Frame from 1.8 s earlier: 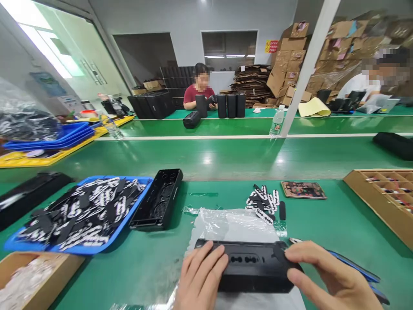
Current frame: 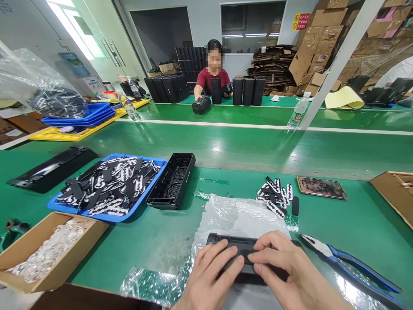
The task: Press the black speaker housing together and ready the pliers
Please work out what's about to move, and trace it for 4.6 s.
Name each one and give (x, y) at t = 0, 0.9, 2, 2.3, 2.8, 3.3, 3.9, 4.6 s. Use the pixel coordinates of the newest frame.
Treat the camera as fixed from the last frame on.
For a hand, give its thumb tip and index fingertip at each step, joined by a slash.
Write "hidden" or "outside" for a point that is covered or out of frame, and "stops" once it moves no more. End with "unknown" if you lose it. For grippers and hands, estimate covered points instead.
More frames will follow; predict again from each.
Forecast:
black speaker housing: (248, 258) (251, 262) (272, 265) (279, 265) (284, 264) (267, 270) (258, 271) (254, 271)
black rubber button strip: (244, 256) hidden hidden hidden hidden (275, 271) hidden hidden
left hand: (221, 267)/(241, 261) (244, 273)/(254, 259) (270, 263)/(282, 274) (275, 259)/(277, 272) (282, 256)/(281, 274) (274, 284)/(276, 271) (268, 281)/(274, 274) (262, 296)/(272, 278)
right hand: (260, 265)/(247, 268) (264, 264)/(252, 268) (292, 254)/(284, 254) (298, 257)/(291, 258) (299, 258)/(292, 259) (294, 259)/(288, 258) (284, 270)/(280, 262) (281, 271)/(280, 261)

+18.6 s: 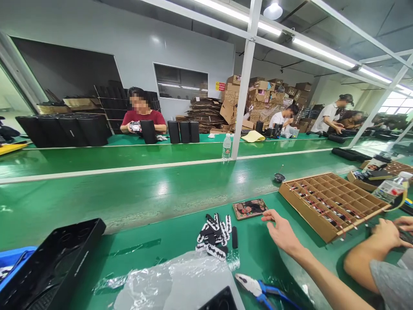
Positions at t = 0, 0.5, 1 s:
right hand: (264, 221)/(262, 217) outside/(254, 288) unknown

